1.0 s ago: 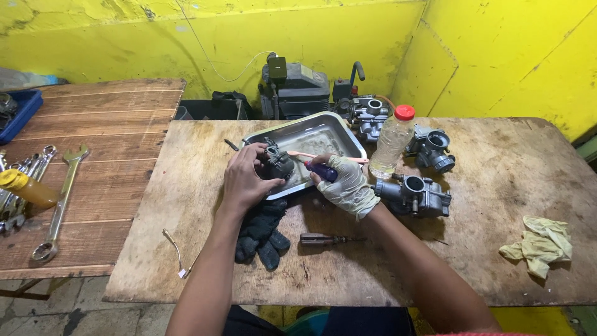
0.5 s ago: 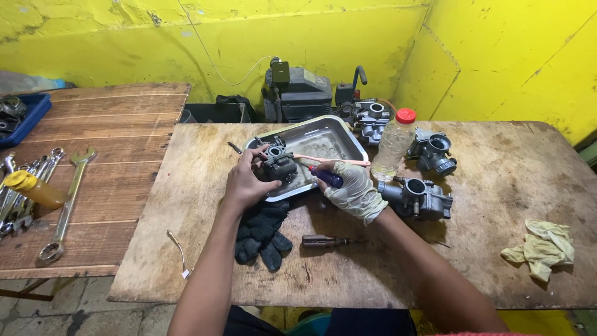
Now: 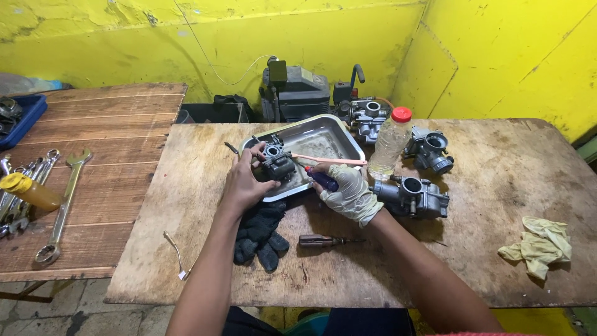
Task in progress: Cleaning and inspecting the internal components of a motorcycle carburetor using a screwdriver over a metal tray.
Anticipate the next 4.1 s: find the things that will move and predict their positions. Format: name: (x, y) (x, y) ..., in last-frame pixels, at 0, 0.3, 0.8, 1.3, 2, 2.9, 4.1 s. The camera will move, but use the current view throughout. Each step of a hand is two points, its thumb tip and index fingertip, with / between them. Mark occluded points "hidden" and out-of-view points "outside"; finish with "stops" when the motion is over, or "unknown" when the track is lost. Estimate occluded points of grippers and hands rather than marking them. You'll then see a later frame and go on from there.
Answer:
left hand: (277, 188)/(261, 146) (288, 192)/(270, 145) (287, 184)/(271, 148) (288, 186)/(265, 133) (284, 186)/(283, 149) (290, 178)/(279, 147) (287, 183)/(286, 152)
right hand: (313, 184)/(312, 171) (313, 184)/(313, 172) (313, 188)/(312, 174) (313, 189)/(312, 176) (314, 189)/(312, 175) (320, 179)/(323, 165) (316, 181)/(320, 165)

